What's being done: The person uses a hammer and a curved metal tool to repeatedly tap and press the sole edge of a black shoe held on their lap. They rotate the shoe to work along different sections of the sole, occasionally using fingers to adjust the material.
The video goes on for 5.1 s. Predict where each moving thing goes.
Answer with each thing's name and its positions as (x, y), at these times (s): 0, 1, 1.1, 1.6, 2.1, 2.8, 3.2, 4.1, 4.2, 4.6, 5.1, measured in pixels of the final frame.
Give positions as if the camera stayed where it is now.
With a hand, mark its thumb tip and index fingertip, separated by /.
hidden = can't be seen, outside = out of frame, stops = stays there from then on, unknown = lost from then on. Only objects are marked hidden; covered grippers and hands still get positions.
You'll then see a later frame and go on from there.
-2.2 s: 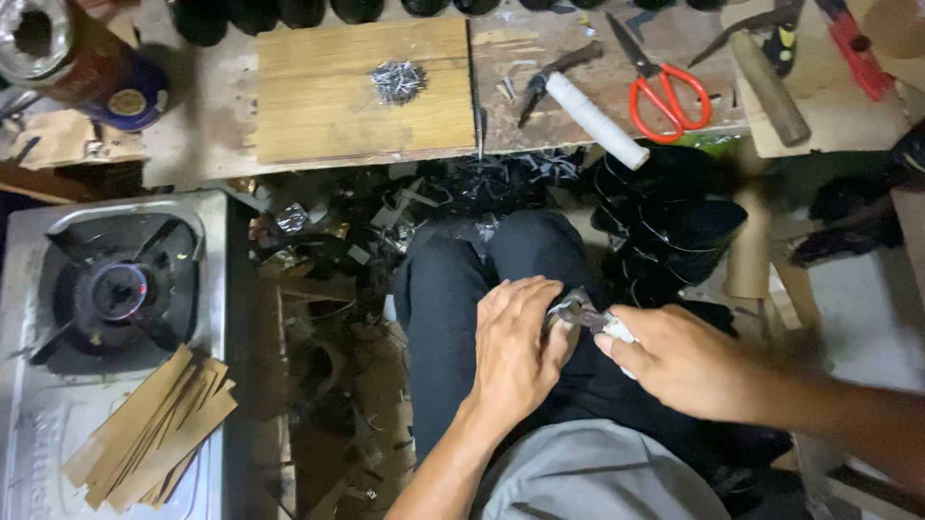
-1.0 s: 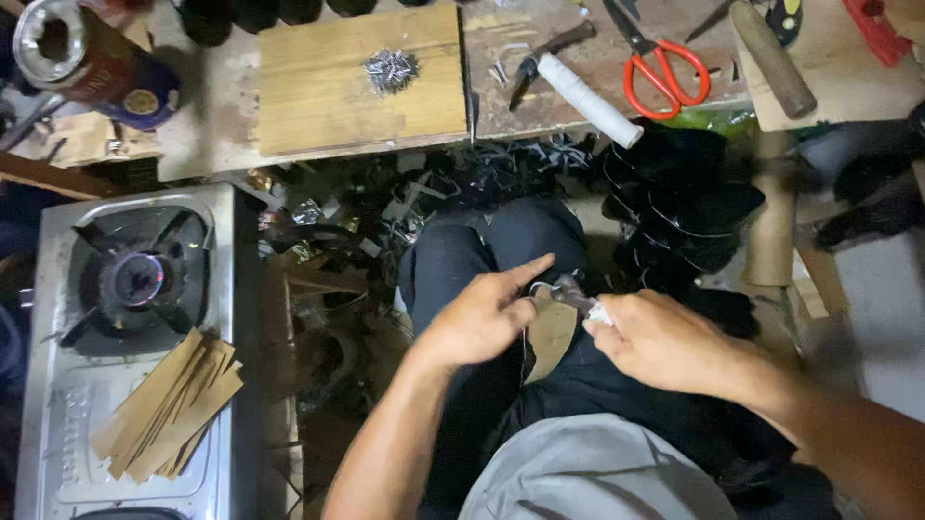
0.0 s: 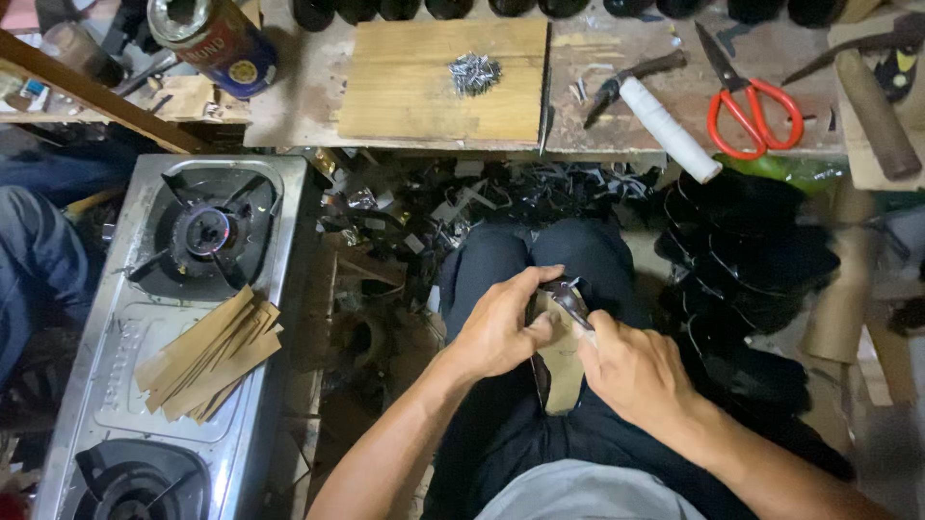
black shoe on a wooden last: (561, 354) (532, 309) (543, 315) (557, 287) (551, 300) (537, 299) (553, 381) (551, 410) (552, 414) (552, 410) (451, 281)
metal pincers with white-wrapped handles: (585, 324) (620, 432) stops
left hand: (548, 320)/(557, 269) (495, 269)/(482, 222) (485, 260)/(475, 208) (492, 272)/(509, 256) (491, 285)/(503, 275) (476, 287)/(488, 282) (514, 361)/(525, 351) (495, 370)/(499, 375) (495, 376)/(504, 376) (479, 362)/(577, 357) (400, 261)/(447, 232)
right hand: (589, 336)/(603, 336) (647, 362)/(631, 352) (635, 347)/(606, 341) (593, 341)/(610, 287) (586, 352)/(602, 296) (575, 351)/(586, 303) (606, 361)/(589, 341) (603, 364)/(601, 364) (598, 367)/(598, 371) (584, 339)/(564, 337) (588, 382)/(582, 372)

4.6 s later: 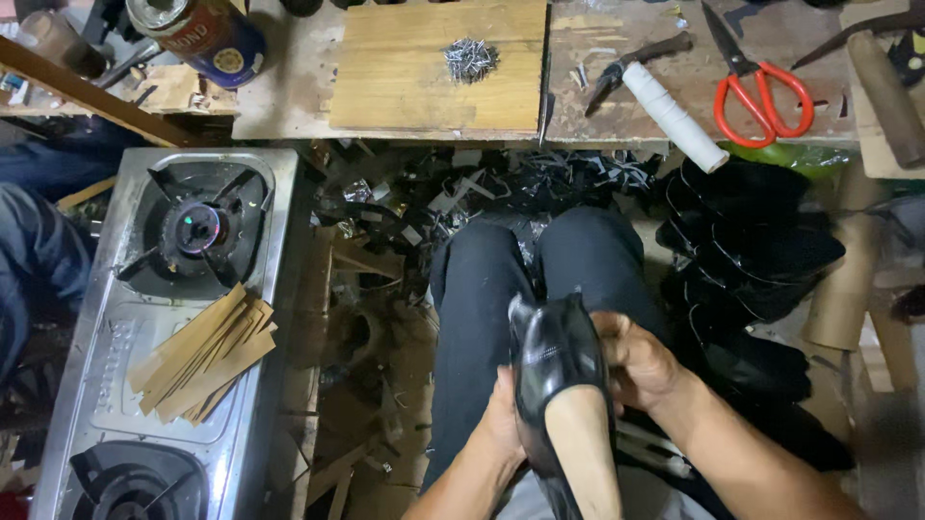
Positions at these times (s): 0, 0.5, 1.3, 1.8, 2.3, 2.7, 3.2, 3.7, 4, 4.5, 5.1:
black shoe on a wooden last: (567, 412) (459, 279) (543, 278) (549, 286) (536, 282) (530, 283) (544, 274) (546, 273) (551, 268) (539, 279) (537, 243)
metal pincers with white-wrapped handles: (647, 451) (647, 451) (635, 453) (801, 317) (627, 307) (635, 274) (638, 275) (638, 277) (643, 275) (654, 304) (599, 344)
left hand: (491, 364)/(592, 357) (407, 259)/(455, 228) (589, 304)/(574, 267) (588, 315)/(576, 285) (581, 309)/(567, 290) (577, 308)/(564, 292) (591, 306)/(583, 283) (589, 305)/(584, 276) (594, 303)/(585, 272) (603, 308)/(593, 268) (488, 280)/(461, 239)
right hand: (598, 338)/(577, 335) (602, 380)/(596, 369) (627, 470)/(615, 422) (765, 354)/(759, 281) (622, 312)/(606, 316) (621, 284)/(626, 295) (638, 303)/(645, 296) (625, 301)/(622, 310) (631, 292)/(633, 299) (641, 306)/(635, 327) (589, 344)/(574, 336)

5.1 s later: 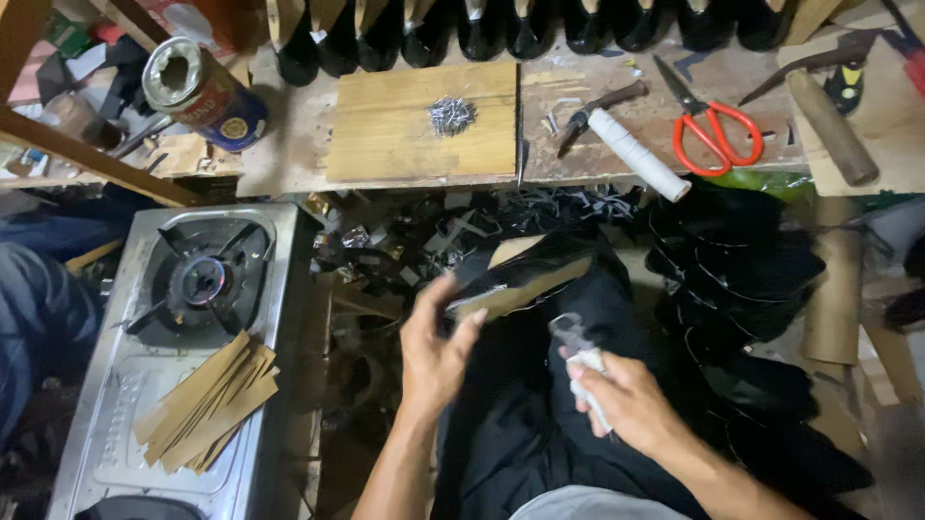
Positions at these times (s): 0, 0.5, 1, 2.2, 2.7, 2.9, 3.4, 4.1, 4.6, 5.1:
black shoe on a wooden last: (520, 277) (511, 305) (525, 312) (517, 285) (520, 269) (521, 271) (517, 274) (551, 318) (568, 314) (591, 318)
metal pincers with white-wrapped handles: (584, 368) (512, 388) (528, 388) (543, 348) (529, 327) (523, 323) (520, 327) (652, 302) (697, 355) (747, 356)
left hand: (477, 314)/(451, 278) (469, 375)/(458, 346) (482, 384)/(472, 357) (482, 342)/(481, 311) (485, 309)/(479, 296) (485, 304)/(474, 295) (475, 319)/(468, 287) (473, 367)/(479, 321) unknown
right hand: (580, 371)/(565, 364) (518, 395)/(508, 388) (526, 403)/(525, 372) (544, 365)/(527, 349) (544, 345)/(542, 323) (535, 337)/(523, 308) (516, 337)/(521, 332) (643, 271)/(626, 282) (631, 360)/(634, 345) (673, 353)/(692, 331)

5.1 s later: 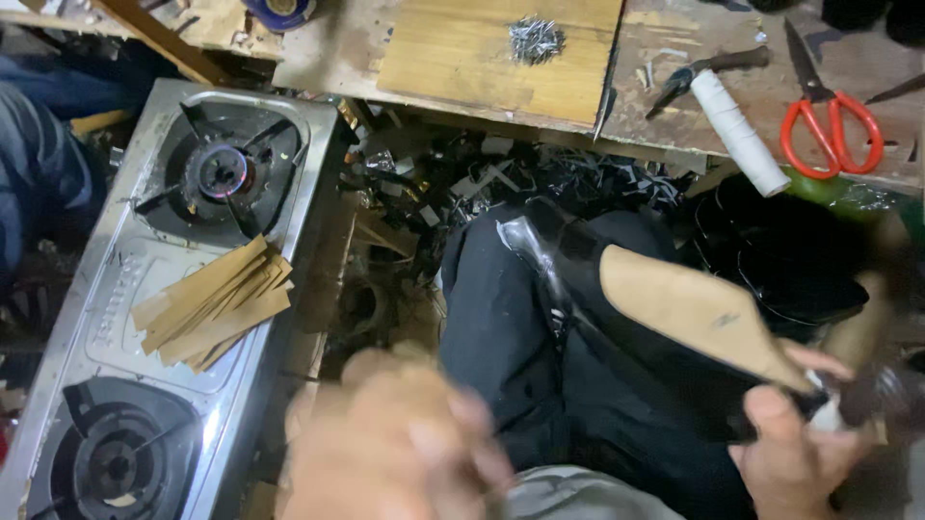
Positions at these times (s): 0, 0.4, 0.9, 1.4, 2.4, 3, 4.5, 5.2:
black shoe on a wooden last: (658, 318) (557, 325) (630, 371) (577, 352) (602, 357) (608, 378) (632, 374) (618, 373)
metal pincers with white-wrapped handles: (846, 404) (660, 385) (693, 389) (681, 264) (612, 272) (624, 282) (691, 346) (671, 321)
left hand: outside (549, 288)/(531, 244) (648, 371)/(639, 291) (577, 317)/(568, 273) (590, 306)/(589, 265) (603, 327)/(599, 276) (640, 322)/(635, 277) (620, 318)/(626, 280)
right hand: (753, 380)/(776, 359) (638, 374)/(624, 379) (692, 402)/(672, 392) (662, 271)/(668, 258) (603, 294)/(597, 243) (621, 295)/(606, 247) (693, 360)/(683, 357) (698, 348)/(663, 297)

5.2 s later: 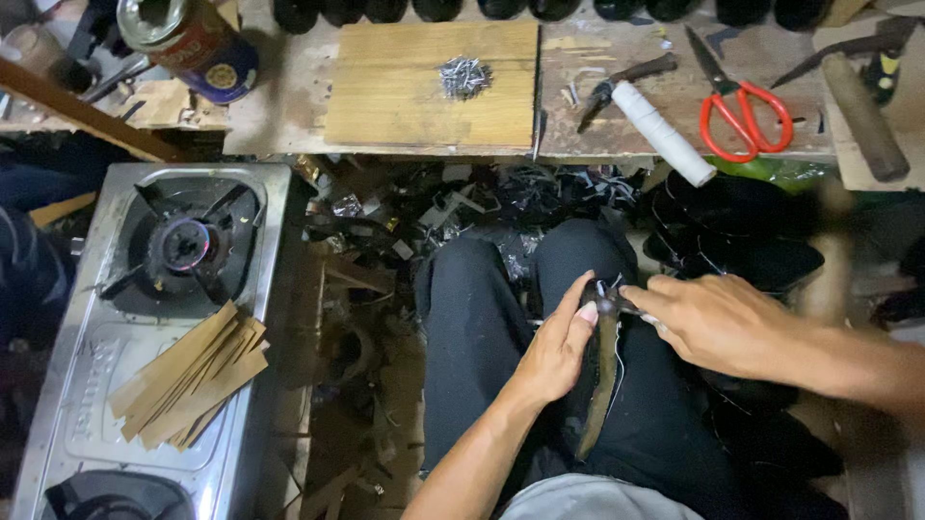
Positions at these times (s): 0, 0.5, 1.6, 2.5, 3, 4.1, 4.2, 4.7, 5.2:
black shoe on a wooden last: (597, 368) (602, 372) (610, 373) (607, 376) (602, 384) (614, 394) (616, 400) (601, 398) (578, 386)
metal pincers with white-wrapped handles: (636, 311) (641, 311) (655, 321) (647, 333) (639, 342) (674, 379) (672, 365) (646, 379) (644, 427)
left hand: (589, 316)/(589, 279) (591, 311)/(596, 276) (606, 321)/(612, 284) (605, 309)/(600, 285) (603, 321)/(604, 294) (612, 351)/(606, 311) (617, 359)/(610, 314) (600, 342)/(609, 319) (554, 324)/(566, 303)
right hand: (663, 331)/(625, 290) (678, 331)/(635, 282) (689, 342)/(659, 296) (653, 352)/(638, 297) (645, 366)/(639, 317) (677, 387)/(681, 390) (676, 390)/(669, 392) (643, 397)/(651, 394) (642, 437)/(640, 408)

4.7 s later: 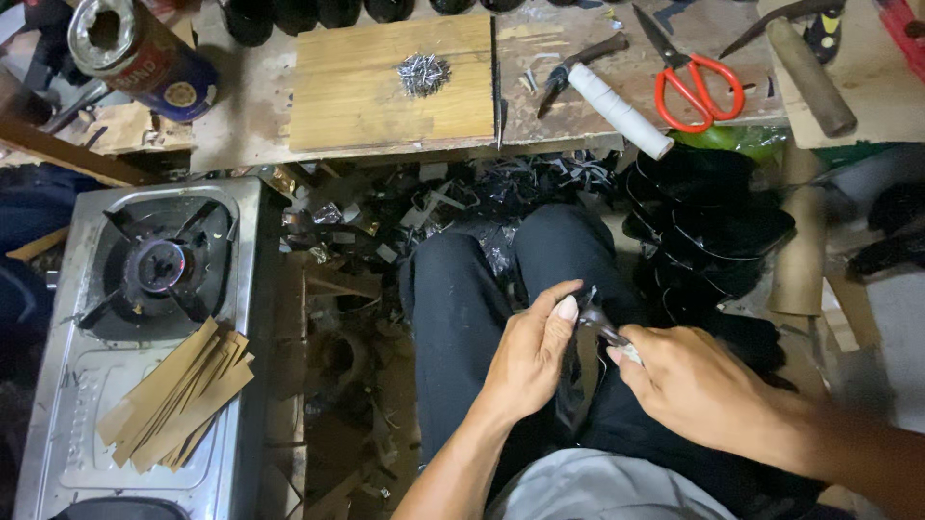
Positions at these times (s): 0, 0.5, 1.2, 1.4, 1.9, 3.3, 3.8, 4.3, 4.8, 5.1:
black shoe on a wooden last: (577, 364) (554, 356) (553, 328) (550, 319) (548, 324) (538, 335) (537, 326) (544, 328) (545, 341) (550, 329)
metal pincers with white-wrapped handles: (622, 344) (629, 392) (637, 405) (637, 405) (637, 405) (637, 405) (637, 405) (637, 405) (625, 419) (651, 426)
hammer with white-wrapped handle: (610, 104) (610, 104) (600, 74) (622, 44) (659, 223) (552, 274) (573, 237) (592, 81) (619, 101) (619, 101)
left hand: (570, 310)/(579, 288) (526, 298)/(537, 278) (503, 236)/(539, 228) (488, 228)/(536, 224) (483, 234)/(535, 230) (465, 237)/(526, 228) (466, 236)/(508, 222) (529, 243)/(512, 244) (530, 289)/(520, 250) (551, 305)/(542, 268)
right hand: (617, 359)/(625, 356) (624, 401)/(621, 375) (586, 88)/(588, 43) (606, 65)/(625, 12) (618, 263)/(619, 254) (558, 287)/(556, 263) (568, 262)/(579, 241) (599, 119)/(601, 69) (627, 425)/(623, 400) (647, 416)/(634, 401)

